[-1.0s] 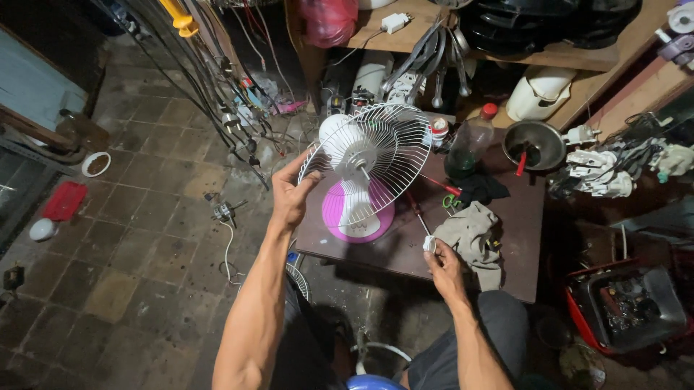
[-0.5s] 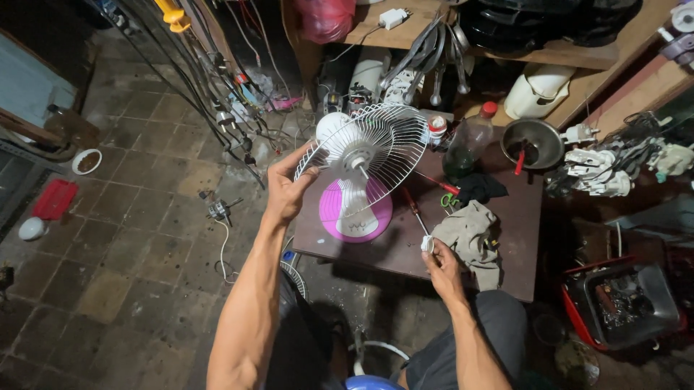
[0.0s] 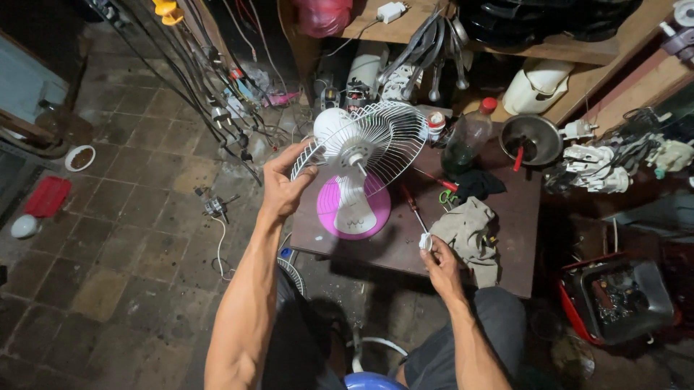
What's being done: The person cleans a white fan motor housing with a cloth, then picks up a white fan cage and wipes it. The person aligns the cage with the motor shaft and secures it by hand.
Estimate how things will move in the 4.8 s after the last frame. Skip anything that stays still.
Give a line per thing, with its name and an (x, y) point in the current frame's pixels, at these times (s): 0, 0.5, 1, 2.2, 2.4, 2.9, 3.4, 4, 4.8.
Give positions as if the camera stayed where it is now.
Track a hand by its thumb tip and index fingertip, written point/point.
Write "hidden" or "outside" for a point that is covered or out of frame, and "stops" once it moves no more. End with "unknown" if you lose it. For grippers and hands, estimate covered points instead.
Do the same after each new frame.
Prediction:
white plastic lock nut: (425, 242) (425, 242) (425, 241) (352, 162) (355, 161) (354, 159) (357, 158) (348, 157) (348, 157)
right hand: (423, 252)/(432, 238) (423, 253)/(432, 239) (422, 253)/(431, 238) (343, 175)/(365, 154) (349, 174)/(368, 153) (351, 161)/(364, 167) (349, 162)/(364, 159) (336, 183)/(382, 150) (337, 179)/(383, 152)

